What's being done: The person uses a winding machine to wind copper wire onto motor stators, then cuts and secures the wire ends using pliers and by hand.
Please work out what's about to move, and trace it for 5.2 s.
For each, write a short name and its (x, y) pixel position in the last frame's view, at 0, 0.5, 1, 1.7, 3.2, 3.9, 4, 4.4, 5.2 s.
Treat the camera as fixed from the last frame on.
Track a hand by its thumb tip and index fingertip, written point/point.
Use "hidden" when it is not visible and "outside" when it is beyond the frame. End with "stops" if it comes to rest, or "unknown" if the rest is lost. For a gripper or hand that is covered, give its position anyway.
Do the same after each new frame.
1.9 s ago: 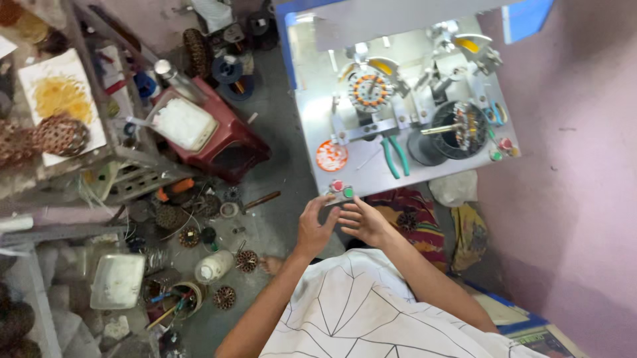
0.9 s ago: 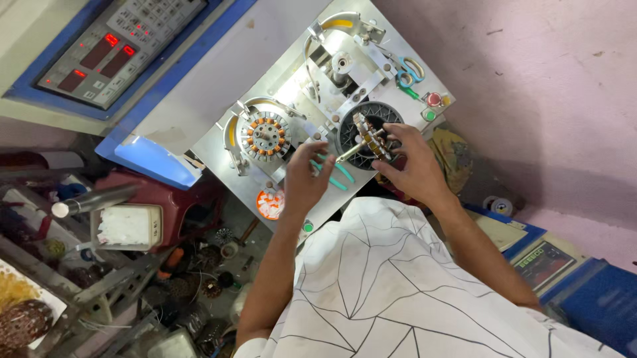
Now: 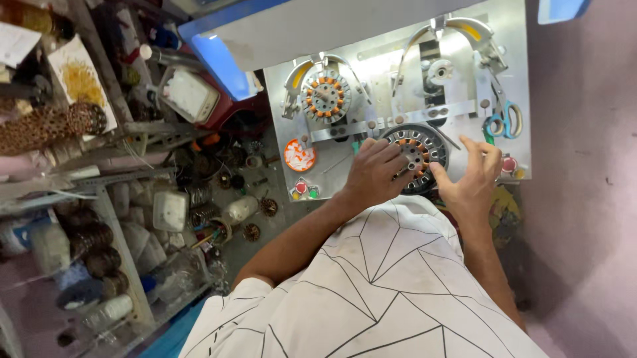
copper-wound stator with white slot liners and shaft: (414, 159) (426, 144) stops
thin metal hex key: (336, 163) (336, 163) (336, 163) hidden (340, 146) (357, 130) (357, 125) (352, 113) (353, 105)
left hand: (419, 171)/(406, 165) (340, 136)/(331, 119) (285, 23)/(296, 23) (295, 119)/(274, 85) (333, 160)/(326, 149) (354, 112)/(356, 115) (354, 108)/(355, 109) (347, 101)/(345, 93) (341, 101)/(339, 91)
right hand: (435, 166)/(459, 139) (450, 157)/(451, 139) (428, 132)/(435, 130) (272, 52)/(278, 43) (296, 110)/(283, 97) (352, 135)/(353, 133) (355, 129)/(353, 129) (349, 118)/(353, 105) (361, 104)/(353, 111)

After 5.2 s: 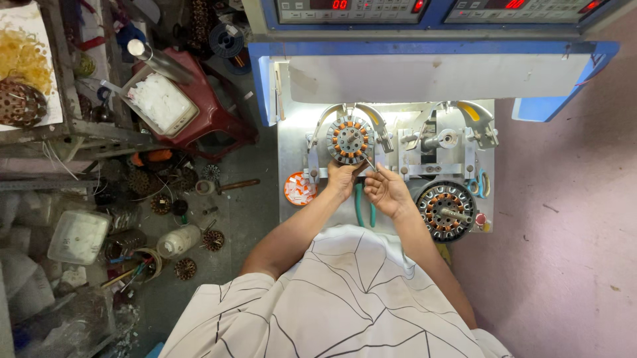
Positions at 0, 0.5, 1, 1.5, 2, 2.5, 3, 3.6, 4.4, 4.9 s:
grey stator with copper inner coils and shaft: (349, 139) (349, 139) (349, 139) (357, 133) (356, 137) (354, 136) (355, 134) (397, 162) (450, 138) (449, 131)
thin metal hex key: (371, 165) (363, 175) (355, 185) (347, 194) stops
left hand: (361, 159)/(357, 150) (355, 179)/(355, 169) (355, 190)/(350, 184) (358, 161)/(349, 144) (351, 149)/(341, 134) (349, 146)/(340, 132) (350, 147)/(340, 134) (347, 145)/(341, 129) (340, 178)/(335, 160) (313, 205)/(286, 175)
right hand: (380, 165)/(372, 170) (360, 200)/(364, 198) (364, 147)/(380, 133) (354, 121)/(360, 125) (348, 128)/(355, 130) (346, 128)/(351, 129) (346, 128)/(351, 128) (401, 148)/(409, 148) (463, 135)/(467, 133) (420, 188)/(426, 177)

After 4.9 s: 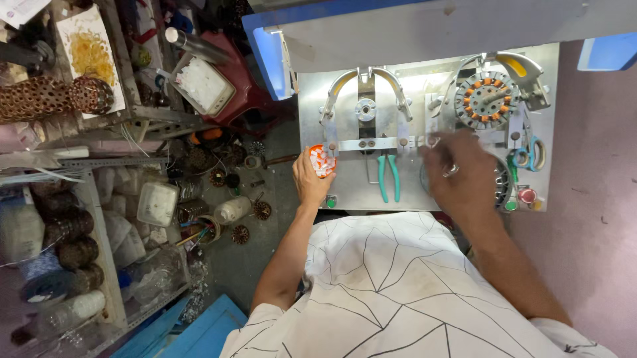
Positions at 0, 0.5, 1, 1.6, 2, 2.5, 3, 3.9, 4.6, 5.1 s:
thin metal hex key: (368, 174) (367, 164) (359, 165) (355, 147) hidden hidden hidden hidden hidden hidden
orange lid of white plastic pieces: (320, 161) (313, 132) (316, 120) stops
left hand: (335, 176)/(306, 147) (315, 148)/(300, 110) (325, 133)/(326, 123) (350, 135)/(351, 137) (332, 56)/(327, 56) (357, 19)/(354, 22) (356, 19)/(353, 21) (351, 24)/(348, 24) stops
right hand: (425, 153)/(433, 141) (365, 163)/(371, 162) (357, 167)/(358, 162) (354, 162)/(358, 142) (382, 46)/(380, 42) (365, 31)/(364, 31) (365, 29)/(364, 29) (375, 30)/(375, 31) stops

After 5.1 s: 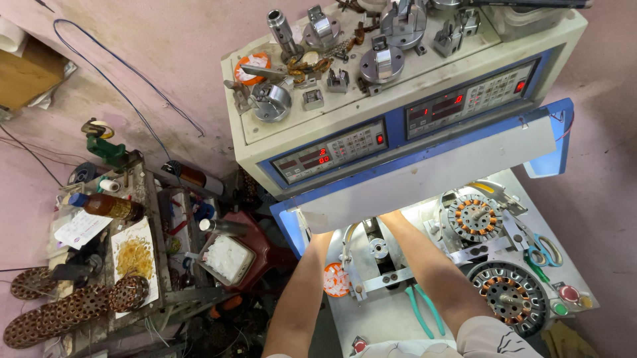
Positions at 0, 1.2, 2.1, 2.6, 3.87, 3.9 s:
left hand: (341, 201)/(338, 199) (344, 200)/(340, 197) (324, 278)/(315, 271) (346, 323)/(341, 315) (363, 197)/(356, 189) (363, 196)/(355, 189)
right hand: (359, 194)/(360, 195) (362, 193)/(364, 195) (380, 240)/(380, 234) (352, 312)/(347, 309) (360, 192)/(369, 189) (360, 191)/(368, 189)

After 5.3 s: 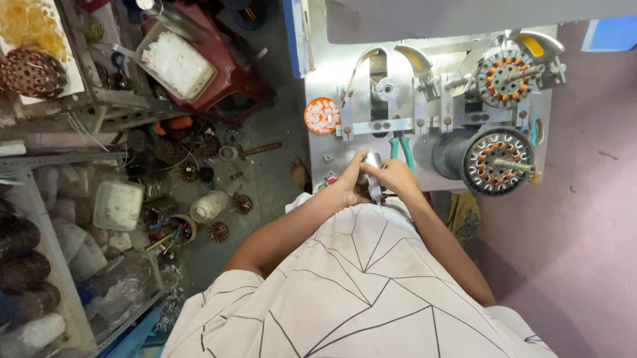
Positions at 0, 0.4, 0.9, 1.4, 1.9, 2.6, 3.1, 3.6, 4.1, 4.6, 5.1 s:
thin metal hex key: hidden hidden (385, 161) (386, 163) (402, 151) (394, 173) (393, 166) (395, 172) (392, 165) (404, 168) (405, 168)
round steel winding die: (371, 167) (365, 178) (368, 160) (374, 161) (375, 168) (384, 170) (381, 166) (384, 166) (380, 165) (383, 159) (386, 158)
left hand: (365, 147)/(380, 166) (359, 154)/(375, 178) (363, 174)/(353, 148) (383, 170)/(377, 148) (369, 187)/(384, 158) (382, 191)/(388, 155) (379, 184)/(388, 152) (387, 184)/(385, 151) (373, 182)/(391, 150) (384, 180)/(392, 150) (383, 179)/(394, 144)
right hand: (360, 166)/(378, 175) (368, 160)/(379, 184) (388, 168)/(386, 160) (383, 164)/(383, 158) (408, 157)/(407, 150) (394, 183)/(394, 171) (400, 179)/(394, 167) (393, 174)/(393, 164) (401, 174)/(389, 164) (409, 167)/(413, 164) (398, 172)/(405, 158)

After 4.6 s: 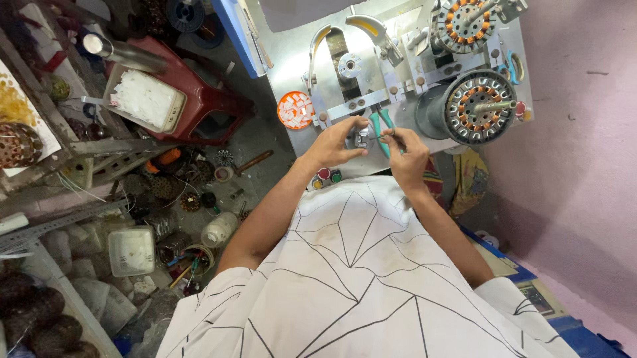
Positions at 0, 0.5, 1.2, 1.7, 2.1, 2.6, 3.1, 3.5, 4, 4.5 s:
thin metal hex key: (380, 137) (381, 137) (376, 136) (375, 137) (385, 134) (401, 132) (410, 116) (382, 126) (382, 125) (378, 120)
left hand: (366, 156)/(364, 123) (365, 154)/(364, 117) (366, 156)/(364, 122) (366, 157)/(364, 124) (368, 157)/(365, 124) (360, 154)/(372, 135) (373, 139)/(365, 113) (366, 144)/(360, 117) stops
right hand: (385, 135)/(388, 130) (376, 144)/(378, 128) (374, 142)/(381, 117) (379, 138)/(374, 127) (376, 135)/(378, 129) (392, 130)/(394, 125) (392, 124)/(400, 121) (377, 127)/(380, 122) (375, 129)/(384, 117) (377, 125)/(375, 112)

